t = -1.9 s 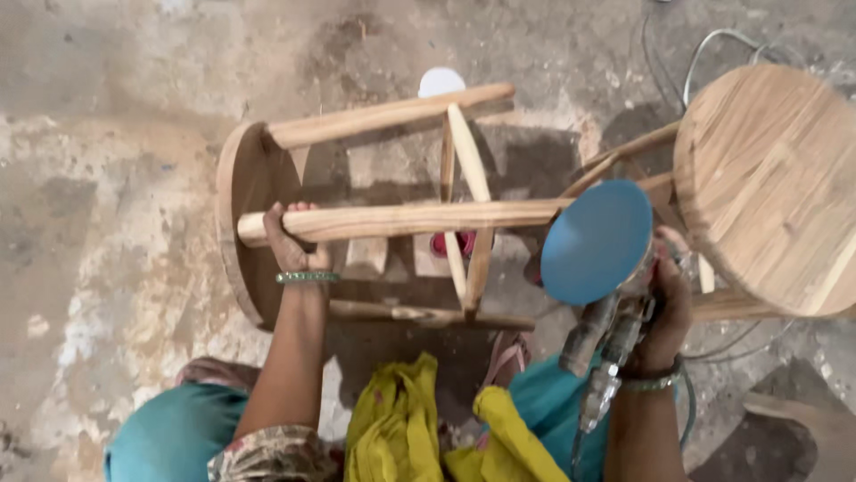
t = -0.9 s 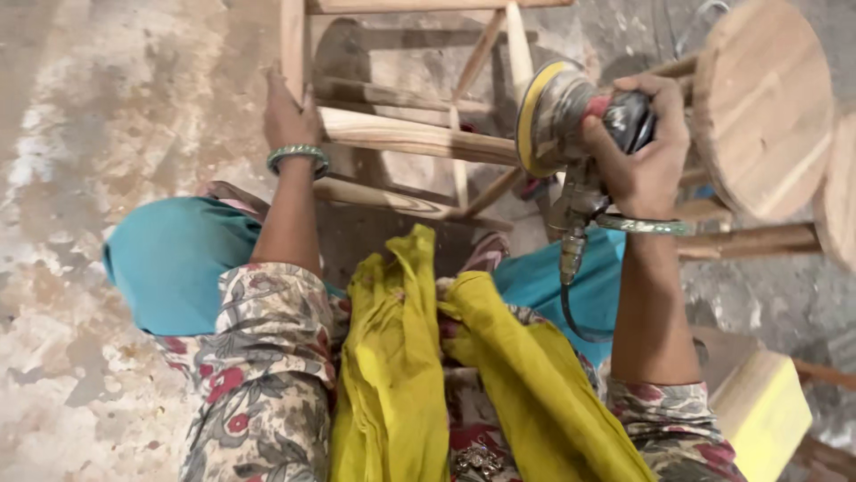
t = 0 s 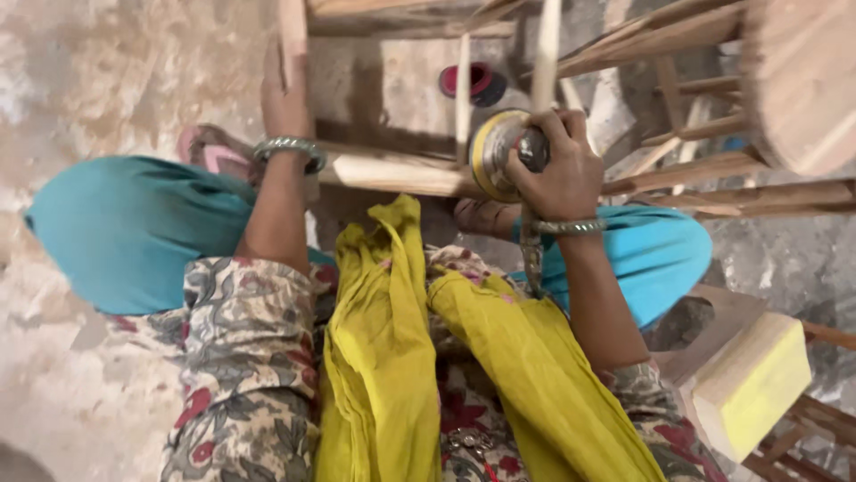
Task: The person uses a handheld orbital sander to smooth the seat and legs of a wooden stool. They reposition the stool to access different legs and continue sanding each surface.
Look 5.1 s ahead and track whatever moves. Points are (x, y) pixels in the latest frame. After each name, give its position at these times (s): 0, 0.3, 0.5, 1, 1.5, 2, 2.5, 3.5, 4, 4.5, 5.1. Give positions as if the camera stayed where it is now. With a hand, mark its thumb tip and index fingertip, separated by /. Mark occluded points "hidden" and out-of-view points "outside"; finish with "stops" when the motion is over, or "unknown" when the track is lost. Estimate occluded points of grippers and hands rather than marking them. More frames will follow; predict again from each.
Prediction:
handheld orbital sander: (512, 153) (505, 186) (492, 176) (437, 165) (429, 161) (390, 151) (374, 153) (364, 169) (363, 173) (463, 150) (432, 160)
left hand: (297, 45)/(274, 25) (299, 47)/(278, 21) (295, 49)/(278, 23) (301, 48)/(277, 19) (308, 45)/(283, 16) (303, 46)/(282, 14) (299, 43)/(280, 12) (301, 44)/(273, 4) (300, 45)/(269, 4) (296, 59)/(271, 29) (295, 89)/(272, 64)
right hand: (515, 153)/(531, 123) (506, 177)/(521, 153) (482, 175)/(498, 148) (426, 164)/(438, 129) (418, 152)/(428, 120) (383, 135)/(384, 111) (364, 136)/(368, 110) (347, 165)/(357, 128) (348, 169)/(360, 130) (444, 143)/(444, 123) (408, 151)/(407, 145)

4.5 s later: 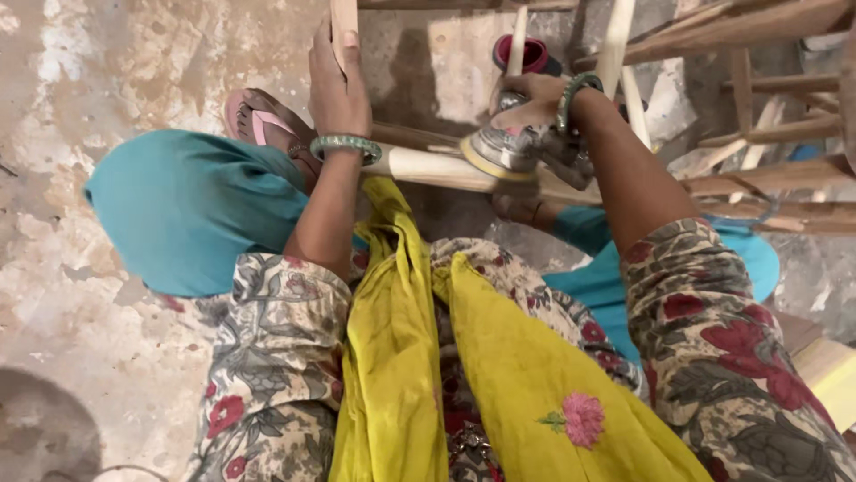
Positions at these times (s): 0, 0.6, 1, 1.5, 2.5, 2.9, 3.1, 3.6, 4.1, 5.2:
handheld orbital sander: (508, 137) (474, 146) (424, 146) (424, 147) (420, 147) (448, 140) (423, 152) (435, 168) (497, 166) (420, 152)
left hand: (347, 30)/outside (344, 62)/(322, 34) (345, 63)/(323, 36) (342, 64)/(322, 37) (338, 58)/(318, 29) (340, 39)/(318, 3) (341, 29)/outside (332, 46)/outside (390, 168)/(392, 137) (374, 209)/(389, 194)
right hand: (489, 128)/(490, 107) (451, 134)/(450, 128) (413, 126)/(416, 121) (411, 127)/(413, 120) (409, 126)/(411, 110) (430, 122)/(442, 99) (416, 131)/(426, 99) (435, 159)/(450, 126) (493, 156)/(513, 128) (411, 143)/(424, 115)

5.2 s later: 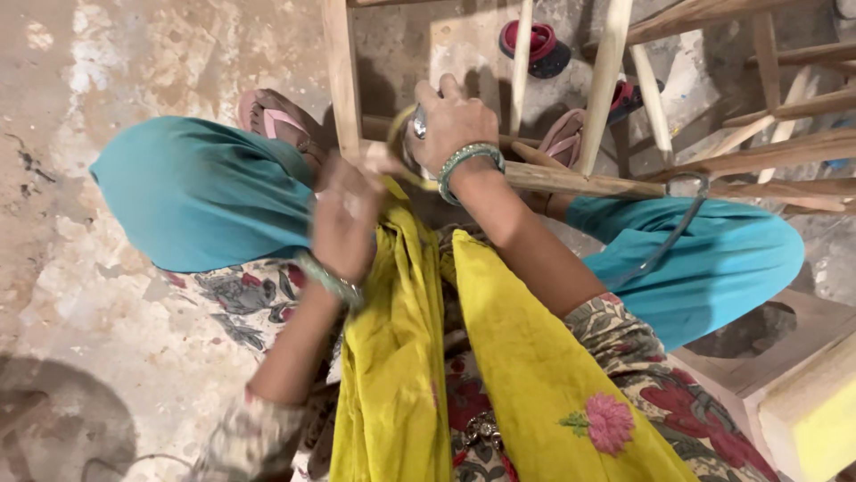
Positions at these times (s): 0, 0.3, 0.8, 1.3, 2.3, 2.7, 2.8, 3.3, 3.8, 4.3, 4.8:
wooden stool with round seat: (471, 74) (471, 74) (471, 74) (471, 74) (467, 73) (462, 73) (462, 69) (462, 74) (458, 84) (463, 77) (467, 48)
handheld orbital sander: (420, 141) (407, 142) (396, 141) (401, 140) (468, 147) (420, 145) (442, 149) (446, 148) (420, 150) (469, 149) (490, 114)
left hand: (372, 196)/(386, 180) (450, 322)/(444, 303) (357, 442)/(357, 437) (334, 408)/(331, 395) (343, 23)/(322, 9) (337, 27)/(320, 10) (338, 26)/(320, 9) (338, 20)/(319, 2) (327, 13)/outside (345, 67)/(303, 32) outside
right hand: (410, 131)/(422, 103) (395, 131)/(405, 103) (387, 135)/(399, 107) (392, 122)/(404, 93) (452, 132)/(451, 128) (407, 128)/(409, 127) (428, 130)/(430, 131) (438, 127)/(449, 103) (421, 141)/(435, 100) (460, 135)/(478, 112) (472, 120)/(499, 85)

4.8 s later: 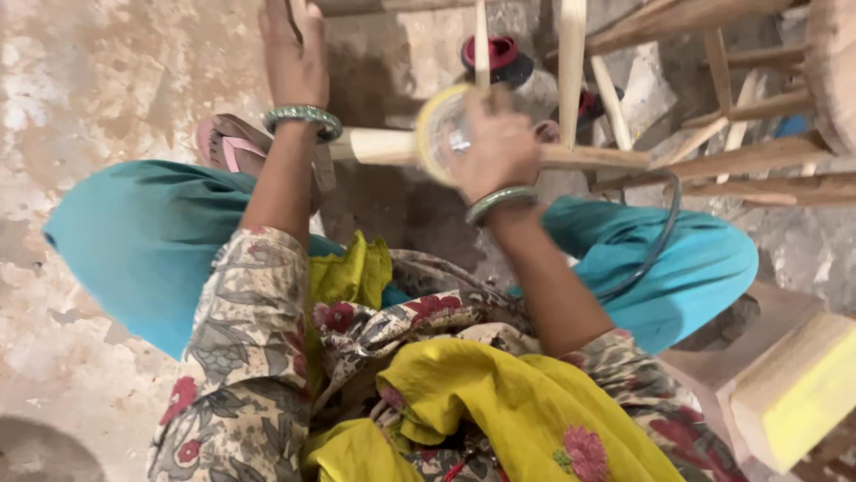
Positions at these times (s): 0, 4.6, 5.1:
wooden stool with round seat: (431, 67) (454, 170) (454, 170)
left hand: (312, 12)/outside (399, 314)/(401, 295) (404, 260)/(405, 222)

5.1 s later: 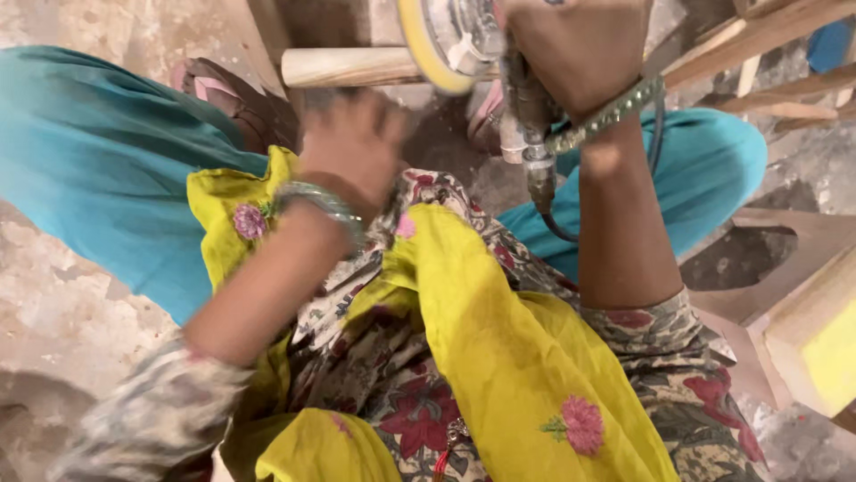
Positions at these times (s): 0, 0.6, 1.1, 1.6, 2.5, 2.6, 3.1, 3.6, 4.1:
wooden stool with round seat: (374, 33) (374, 33) outside outside outside outside outside outside outside
handheld orbital sander: hidden (490, 4) (470, 50) (472, 47) (439, 26) (496, 36) (484, 23) (489, 27) (472, 28)
left hand: (388, 195)/(386, 154) (384, 190)/(400, 167) outside outside outside outside outside outside (266, 1)/outside

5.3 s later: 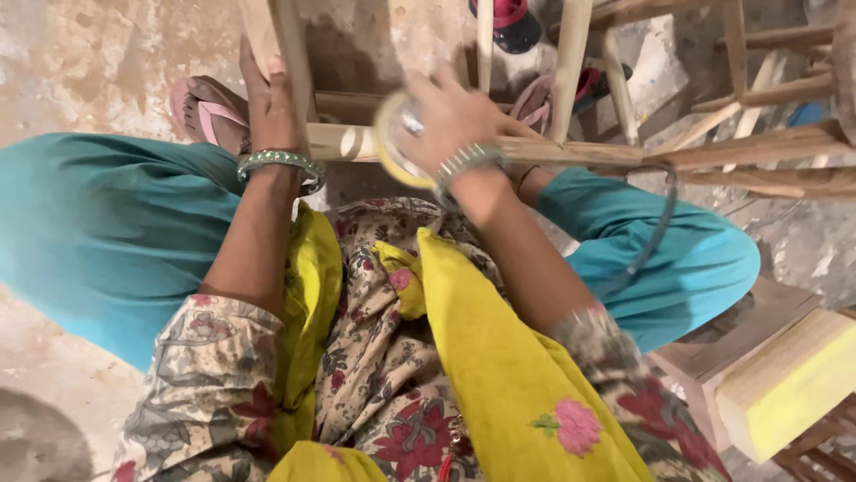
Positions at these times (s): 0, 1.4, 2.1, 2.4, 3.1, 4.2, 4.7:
wooden stool with round seat: (421, 70) (401, 62) (395, 33) (397, 29) outside outside (396, 13)
handheld orbital sander: (412, 137) (664, 123) (711, 123) (693, 110) (643, 104) (663, 97) (607, 46)
left hand: (276, 55)/(246, 22) (391, 146)/(386, 118) (371, 78)/(342, 50) (369, 52)/(339, 39) outside (422, 73)/(396, 50) (449, 144)/(432, 97)
right hand: (405, 121)/(419, 84) (682, 133)/(725, 107) (736, 155)/(777, 125) (721, 130)/(768, 99) (659, 118)/(703, 90) (684, 108)/(726, 84) (630, 52)/(669, 11)

